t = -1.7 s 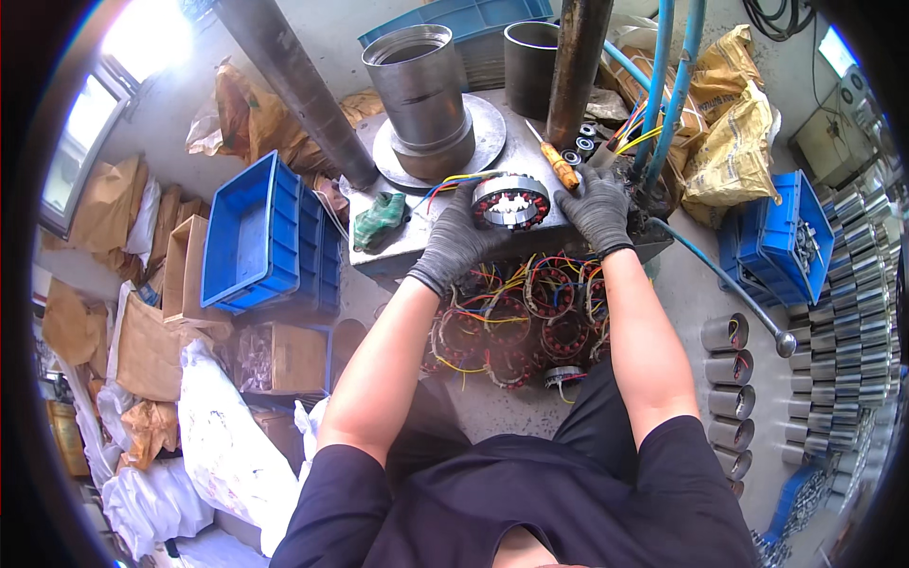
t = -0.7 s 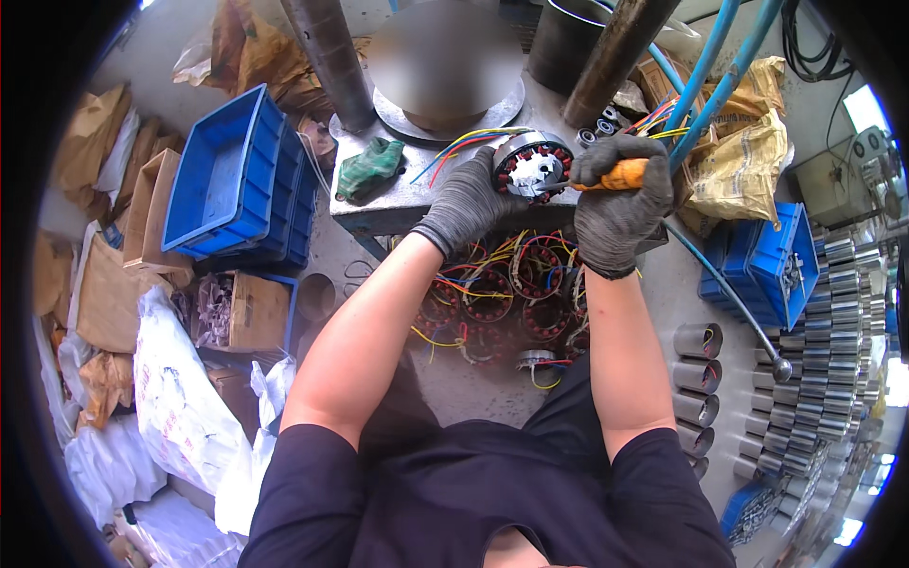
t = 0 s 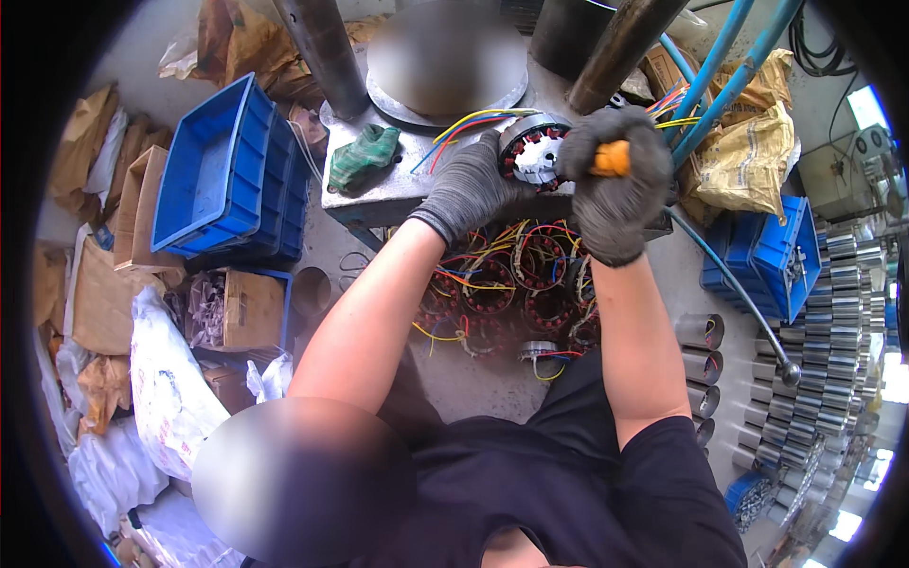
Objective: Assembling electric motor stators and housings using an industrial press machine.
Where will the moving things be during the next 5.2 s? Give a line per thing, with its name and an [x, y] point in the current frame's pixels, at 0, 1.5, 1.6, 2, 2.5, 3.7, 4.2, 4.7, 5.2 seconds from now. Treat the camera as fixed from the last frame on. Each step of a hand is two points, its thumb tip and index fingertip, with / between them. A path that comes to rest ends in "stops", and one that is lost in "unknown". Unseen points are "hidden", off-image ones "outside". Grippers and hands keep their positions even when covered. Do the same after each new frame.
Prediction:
wound motor stator with colored leads: [535, 153] [539, 153] [537, 154] [539, 155] [535, 156] [530, 152] [528, 155] [544, 155] [558, 158]
orange-handled screwdriver: [604, 160] [596, 169] [591, 165] [625, 164] [615, 167] [618, 178] [591, 180] [609, 164] [606, 164]
left hand: [532, 189]/[501, 144] [538, 193]/[507, 147] [541, 194]/[511, 151] [535, 189]/[505, 151] [538, 182]/[511, 141] [531, 192]/[508, 148] [533, 194]/[506, 155] [544, 196]/[509, 166] [527, 198]/[526, 169]
right hand: [634, 132]/[593, 132] [640, 134]/[602, 142] [616, 136]/[587, 146] [655, 136]/[611, 144] [654, 139]/[605, 143] [651, 157]/[605, 151] [620, 149]/[587, 151] [587, 152]/[585, 157] [578, 161]/[602, 141]

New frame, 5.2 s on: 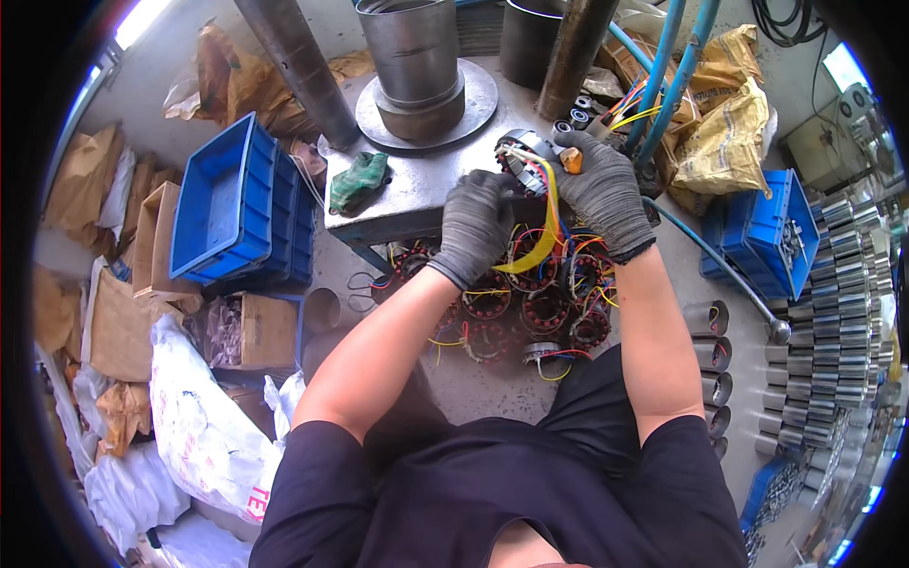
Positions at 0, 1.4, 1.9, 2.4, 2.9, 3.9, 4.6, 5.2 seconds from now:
wound motor stator with colored leads: [528, 162] [511, 162] stops
orange-handled screwdriver: [571, 160] [553, 160] [558, 158] [551, 162] [560, 149] [556, 158] [551, 159] [547, 166]
left hand: [507, 202]/[502, 176] [513, 190]/[487, 159] [503, 186]/[473, 160] [514, 186]/[484, 160] [512, 184]/[479, 161] [515, 190]/[478, 160] [520, 186]/[488, 161] [522, 188]/[483, 163]
right hand: [543, 161]/[566, 140] [569, 130]/[548, 142] [579, 125]/[549, 140] [566, 134]/[546, 149] [577, 116]/[551, 136] [572, 121]/[551, 139] [565, 129]/[546, 148] [573, 131]/[549, 152]

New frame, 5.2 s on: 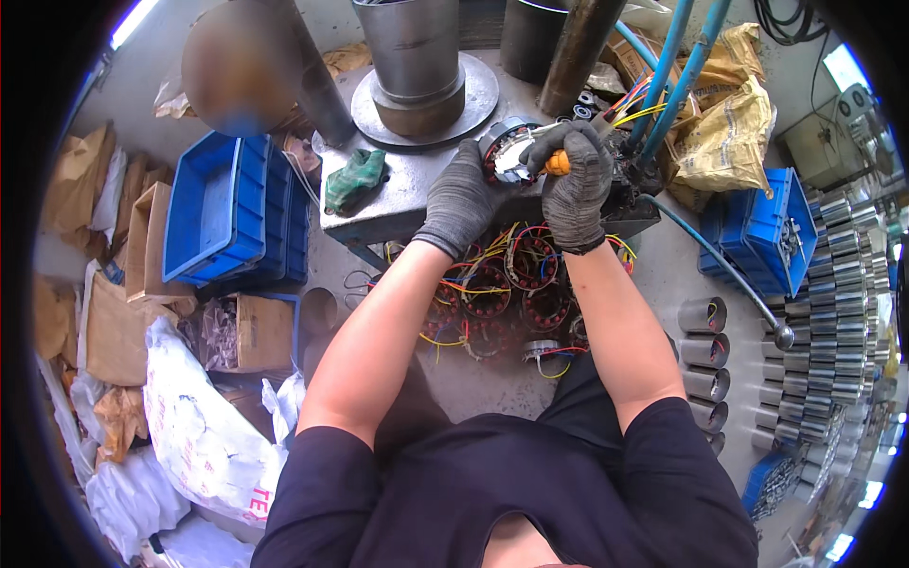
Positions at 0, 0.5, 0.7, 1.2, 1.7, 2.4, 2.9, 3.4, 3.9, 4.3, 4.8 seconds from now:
wound motor stator with colored leads: [513, 152] [526, 164] [520, 163] [524, 160] [513, 152] [516, 148] [512, 153] [507, 154] [475, 134] [480, 146] [513, 159]
orange-handled screwdriver: [552, 165] [545, 226] [531, 222] [593, 193] [545, 162] [578, 149] [565, 153] [634, 177] [562, 147] [551, 139] [532, 127]
left hand: [523, 185]/[482, 158] [500, 191]/[487, 161] [497, 184]/[487, 164] [500, 190]/[482, 156] [511, 185]/[484, 155] [510, 180]/[480, 155] [509, 182]/[479, 156] [499, 183]/[473, 157] [508, 187]/[439, 131] [504, 196]/[435, 146] [551, 211]/[525, 147]
right hand: [581, 130]/[554, 150] [534, 231]/[539, 215] [524, 227]/[528, 209] [585, 166]/[577, 178] [550, 132]/[536, 139] [601, 113]/[576, 125] [584, 121]/[564, 137] [677, 136]/[659, 137] [550, 146]/[556, 128] [561, 154]/[537, 125] [578, 208]/[563, 144]

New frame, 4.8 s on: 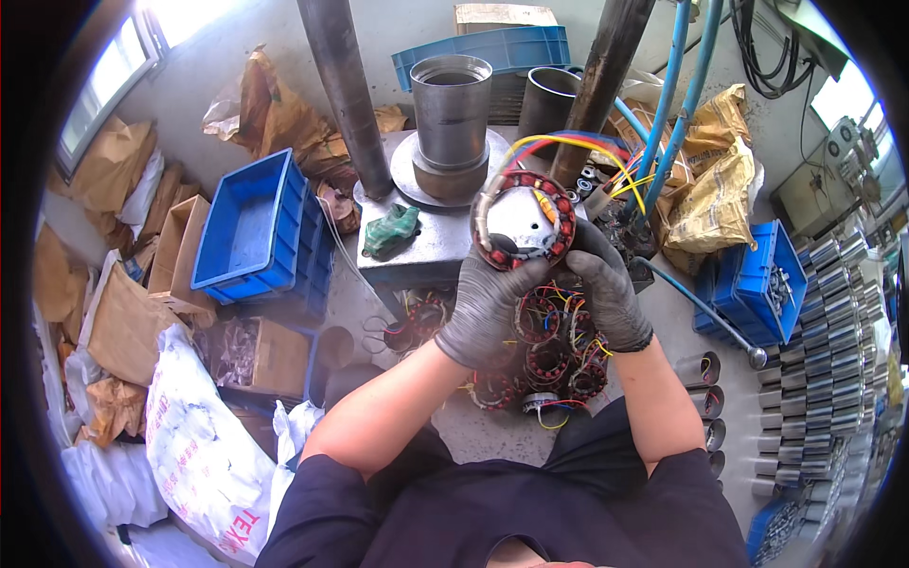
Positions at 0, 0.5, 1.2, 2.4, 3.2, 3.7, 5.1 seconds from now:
wound motor stator with colored leads: [523, 222] [581, 258] [572, 286] [559, 303] [576, 293] [569, 293] [519, 85]
left hand: [551, 262]/[533, 213] [565, 318]/[558, 303] [525, 267]/[526, 258] [555, 282]/[547, 255] [555, 284]/[537, 271] [540, 288]/[529, 274] [486, 139]/[456, 100]
right hand: [572, 260]/[562, 211] [621, 258]/[578, 226] [604, 269]/[569, 252] [583, 310]/[561, 274] [562, 341]/[571, 321] [559, 336]/[570, 326] [652, 272]/[603, 213]

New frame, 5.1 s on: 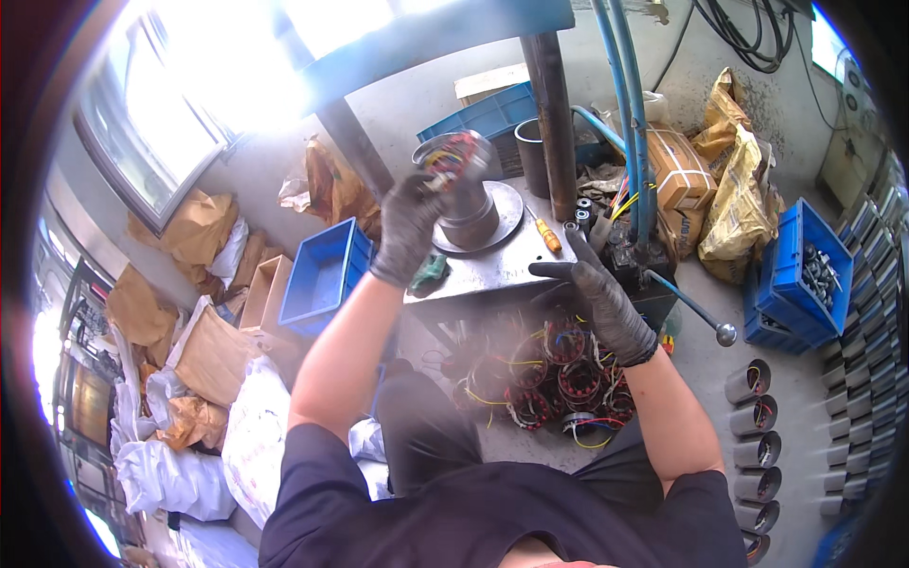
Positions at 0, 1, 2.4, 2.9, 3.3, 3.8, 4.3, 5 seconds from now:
wound motor stator with colored leads: [454, 160] [444, 137] [446, 138] [446, 138] [446, 138] [446, 138] [446, 138] hidden
shiny steel cylindrical housing: [399, 371] [399, 371] [399, 371] [408, 376] [369, 368] [374, 180] [425, 116] [434, 110]
blue press lever with ball knob: [687, 300] [687, 300] [687, 300] [687, 300] [681, 295] [677, 243] [682, 249] [680, 267]
left hand: [455, 197]/[439, 174] [448, 159]/[435, 144] [413, 432]/[405, 420] [422, 389]/[410, 384] [361, 377]/[355, 371] [350, 220]/[344, 217] [391, 107]/[390, 104] [413, 91]/[405, 92]
right hand: [580, 266]/[566, 233] [532, 367]/[532, 345] [619, 367]/[617, 347] [625, 352]/[618, 330] [729, 331]/[737, 309] [708, 184]/[732, 155] [708, 197]/[708, 191] [700, 229]/[700, 224]

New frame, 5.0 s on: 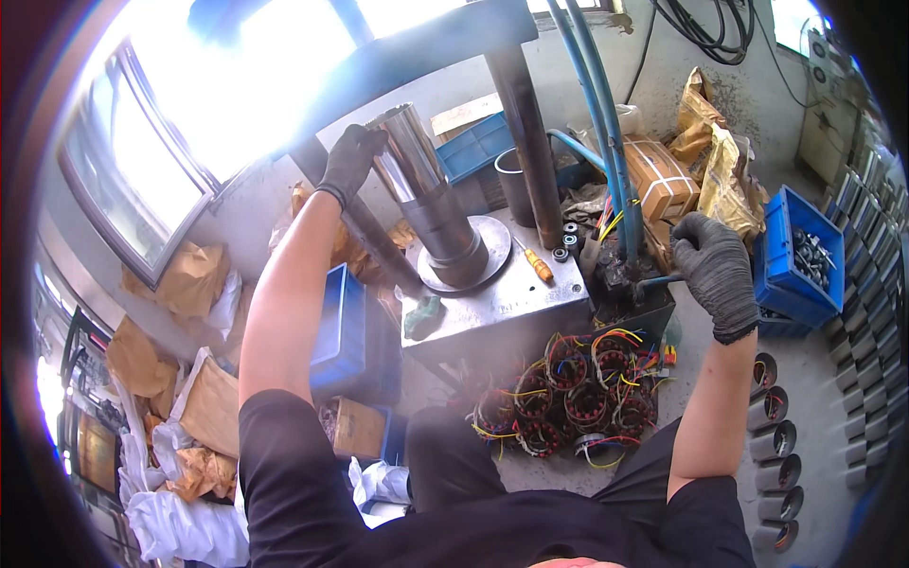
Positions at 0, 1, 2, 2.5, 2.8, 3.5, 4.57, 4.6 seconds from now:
blue press lever with ball knob: [668, 280] [672, 339] [670, 337] [668, 334] [668, 297] [668, 343] [672, 335] [672, 335]
left hand: [382, 135]/[375, 137] [475, 276]/[441, 257] [475, 270]/[439, 251] stops
right hand: [683, 240]/[682, 234] [679, 420]/[693, 415] [686, 403]/[699, 403] [688, 403]/[695, 398] [707, 296]/[703, 281] [683, 422]/[688, 415] [693, 408]/[703, 404] [693, 407]/[703, 404]

